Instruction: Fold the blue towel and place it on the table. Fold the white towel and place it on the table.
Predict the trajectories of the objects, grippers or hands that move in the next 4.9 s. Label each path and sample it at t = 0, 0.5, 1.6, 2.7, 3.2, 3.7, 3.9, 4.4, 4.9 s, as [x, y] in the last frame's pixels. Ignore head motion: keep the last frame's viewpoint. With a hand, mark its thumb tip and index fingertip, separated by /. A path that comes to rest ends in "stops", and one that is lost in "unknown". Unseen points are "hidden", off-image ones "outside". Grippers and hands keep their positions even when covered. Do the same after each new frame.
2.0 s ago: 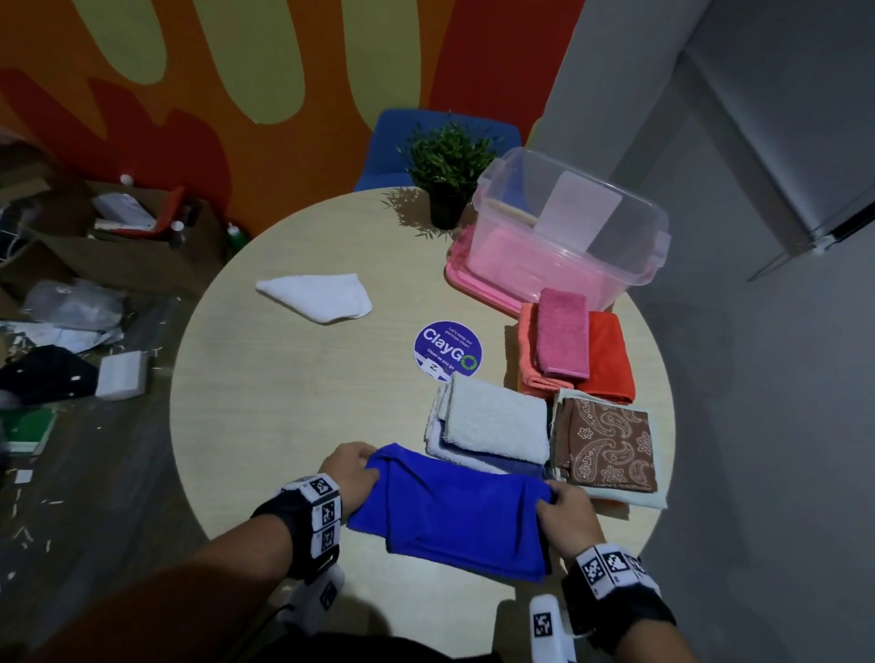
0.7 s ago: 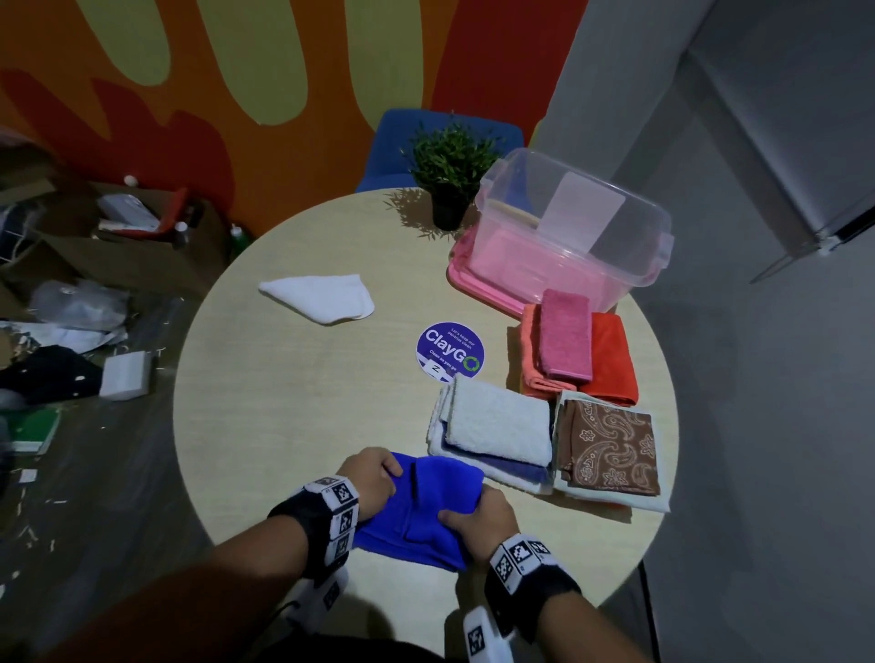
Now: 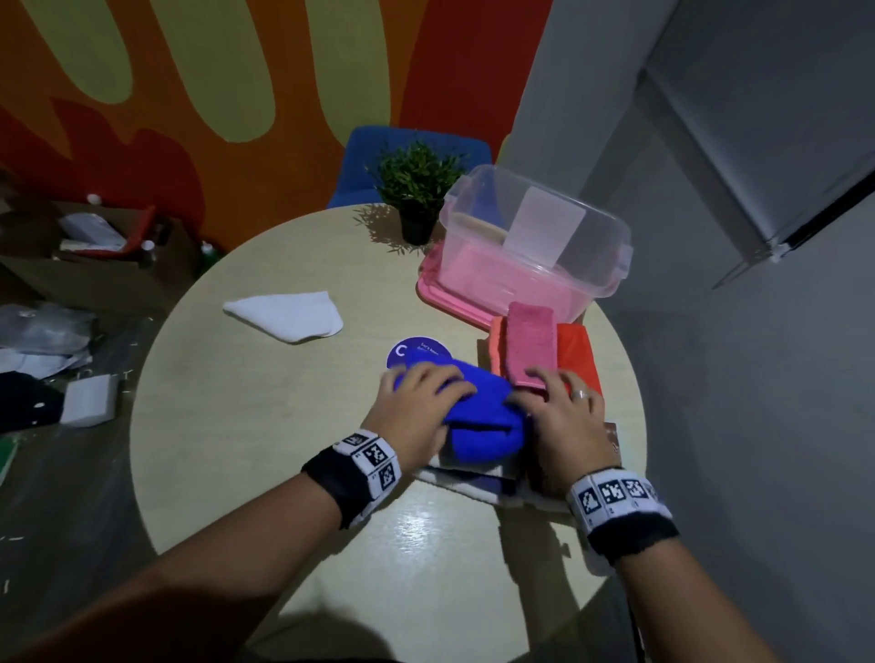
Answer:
blue towel: [476, 407] [459, 409] [468, 433] stops
white towel: [291, 314] [291, 314] [291, 314] [373, 443] [357, 404] [330, 492] [346, 503] [357, 518] [351, 518]
left hand: [441, 432]/[466, 392] [428, 442]/[443, 413] [314, 354]/[304, 313] [354, 416]/[369, 419] [300, 339]/[312, 342] [277, 406]/[282, 410] [297, 447]/[299, 451] [290, 554]/[293, 544] [296, 509]/[294, 504]
right hand: [527, 446]/[510, 409] [485, 455]/[473, 422] [441, 452]/[441, 416] [418, 429]/[428, 389] [435, 387]/[413, 374] [409, 432]/[409, 428] [411, 457]/[404, 452] [415, 547]/[407, 551] [399, 520]/[408, 511]

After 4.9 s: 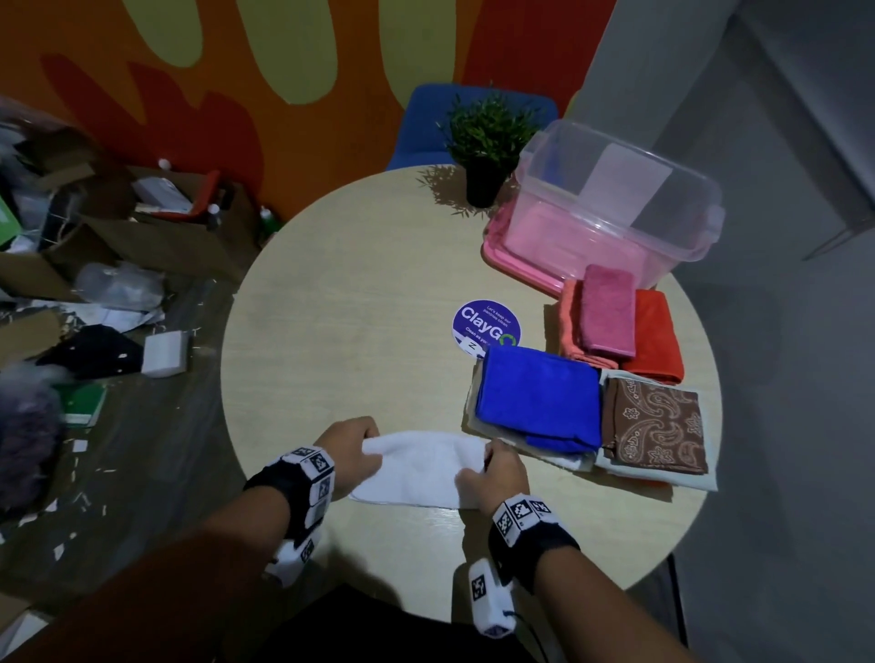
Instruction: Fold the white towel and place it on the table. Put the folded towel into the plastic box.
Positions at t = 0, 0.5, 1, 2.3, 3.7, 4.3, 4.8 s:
white towel: [420, 469] [412, 440] [542, 417] [690, 413] stops
clear plastic box: [615, 208] [615, 208] [615, 208] [615, 208] [434, 252] [382, 294] [372, 300]
left hand: [373, 455]/[371, 450] [416, 407]/[425, 419] [507, 378]/[524, 385] [577, 323]/[574, 335] [317, 276]/[282, 253] [450, 332]/[446, 296] [456, 324]/[466, 272]
right hand: [468, 473]/[478, 466] [417, 446]/[429, 441] [552, 400]/[560, 384] [718, 255]/[735, 270] [560, 266]/[556, 273] [525, 289]/[520, 320] [546, 392]/[546, 372]

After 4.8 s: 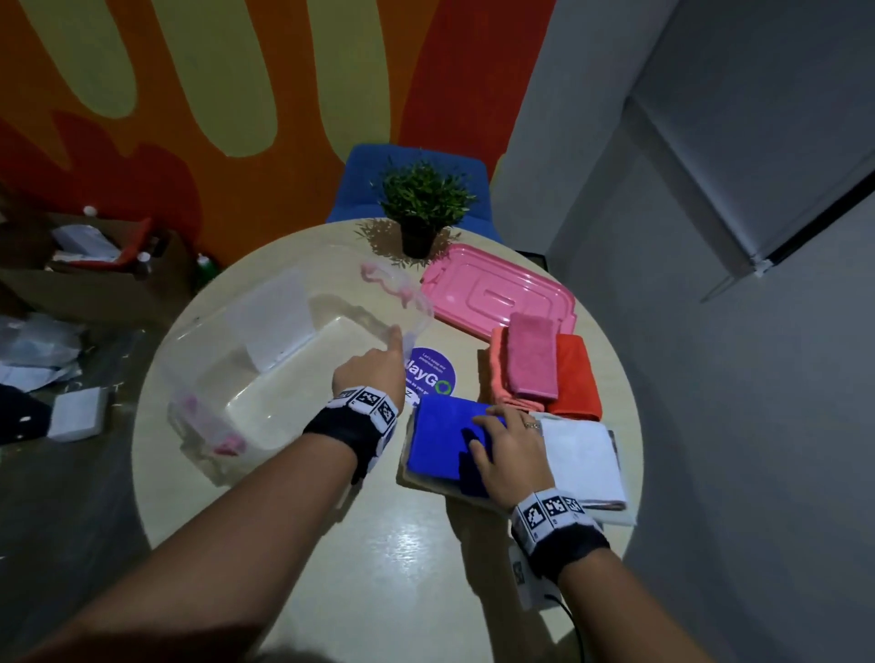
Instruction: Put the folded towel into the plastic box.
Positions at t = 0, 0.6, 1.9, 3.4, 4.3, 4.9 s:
blue towel: [451, 439] [451, 439] [465, 433] [423, 320] [403, 372] [406, 372]
clear plastic box: [294, 358] [383, 404] stops
stack of light grey and navy towels: [435, 485] [435, 485] [451, 360] [416, 410] [414, 425] [402, 430]
left hand: [385, 376]/[394, 325] [461, 427]/[414, 391] [451, 426]/[459, 364] [419, 310]/[422, 316] [391, 360]/[388, 371] [427, 398]/[404, 349]
right hand: [474, 439]/[475, 419] [518, 433]/[542, 418] [463, 458]/[507, 337] [434, 332]/[428, 312] [442, 369]/[457, 321] [438, 370]/[456, 323]

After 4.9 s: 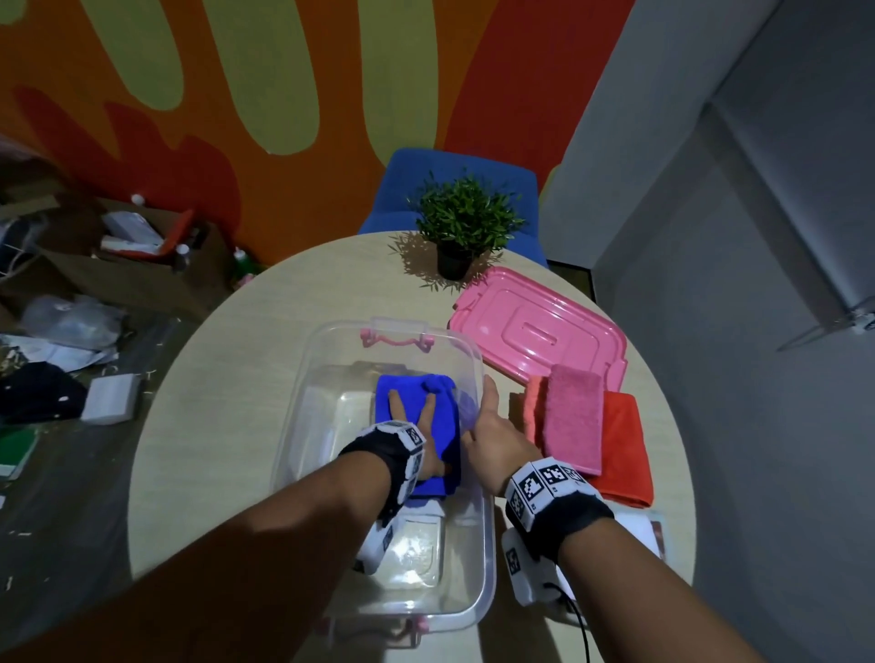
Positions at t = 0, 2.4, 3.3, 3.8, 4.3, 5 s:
stack of red and grey towels: [625, 447] [705, 411] [372, 403] [360, 402] [351, 401] [364, 420]
left hand: [448, 453]/[428, 391] [685, 373]/[660, 393] [363, 403]/[374, 387] unknown
right hand: [463, 429]/[489, 374] [689, 401]/[684, 380] [475, 439]/[453, 383] [467, 443]/[459, 378] [466, 439]/[458, 375] [471, 406]/[484, 352]

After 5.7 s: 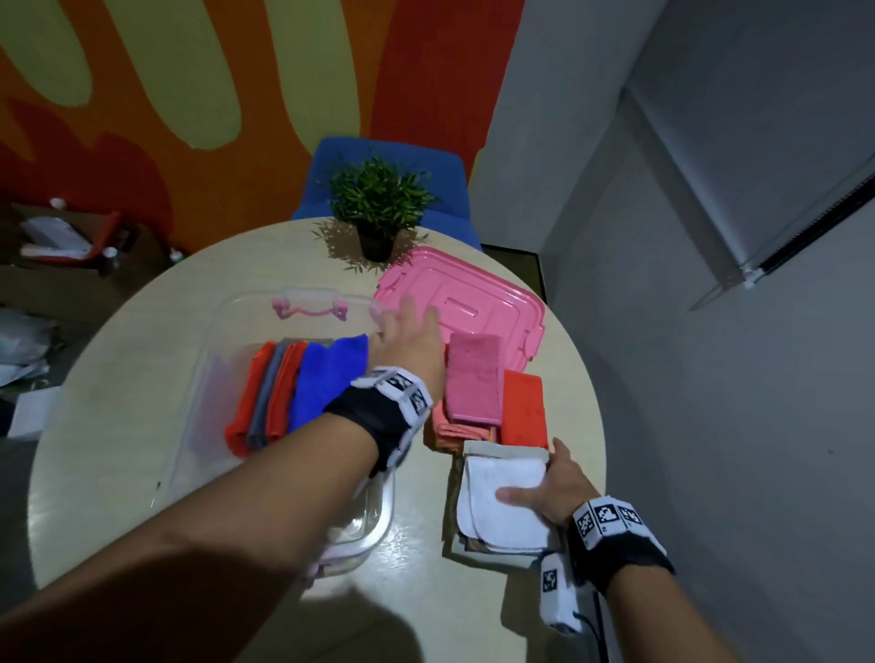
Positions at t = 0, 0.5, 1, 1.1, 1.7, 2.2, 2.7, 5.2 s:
stack of pink, coral and yellow towels: [472, 383] [472, 383] [472, 383] [472, 383] [486, 384] [489, 358] [457, 361] [290, 506]
left hand: [422, 360]/[427, 311] [508, 493]/[442, 471] [470, 412]/[431, 398] [477, 382]/[424, 373] [489, 385]/[439, 387] [493, 369]/[441, 363] [449, 384]/[448, 301] unknown
right hand: [490, 496]/[547, 441] [500, 494]/[561, 480] [542, 394]/[567, 377] [532, 385]/[545, 366] [519, 426]/[549, 395] [533, 389]/[552, 387] [466, 389]/[461, 270] [356, 454]/[357, 383]

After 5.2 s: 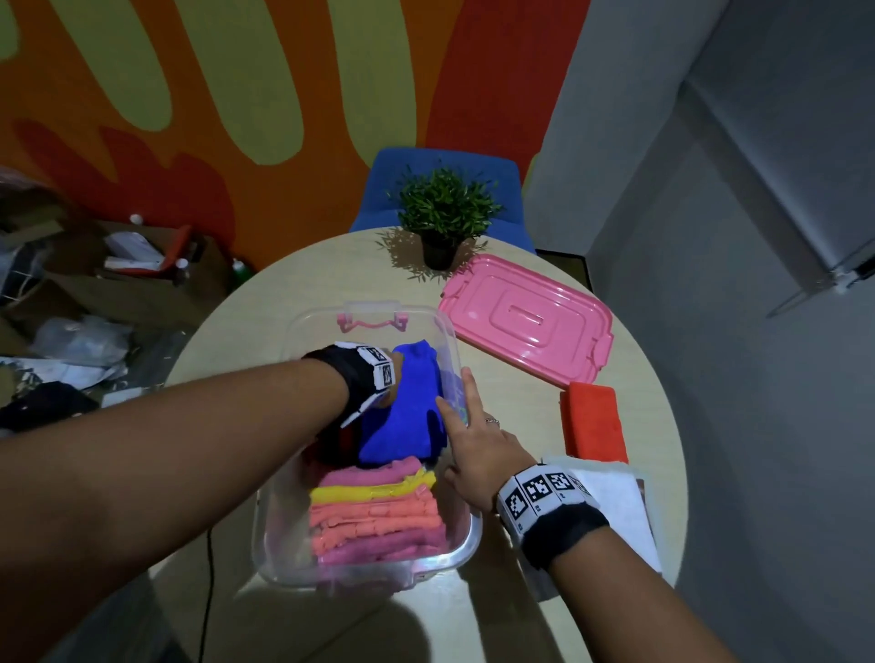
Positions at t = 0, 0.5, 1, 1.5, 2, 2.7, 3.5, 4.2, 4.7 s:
blue towel: hidden [417, 397] [415, 397] [406, 429] stops
white towel: [618, 509] [618, 509] [587, 512] [579, 515] [605, 536] [661, 484] [368, 350] [369, 367] [387, 365]
cloth stack with brown paisley bandana: hidden hidden [554, 546] [550, 563] [573, 582] [621, 518] [385, 402] [394, 407] [412, 405]
light blue towel: hidden hidden hidden hidden hidden [567, 538] [567, 538] [575, 518] [554, 518]
right hand: [442, 465]/[440, 395] [540, 419]/[548, 379] [569, 511]/[627, 454] [568, 511]/[621, 467] [603, 521]/[626, 479] [665, 479]/[647, 449] [385, 358]/[429, 318] [561, 518]/[614, 499] [548, 524]/[574, 530]

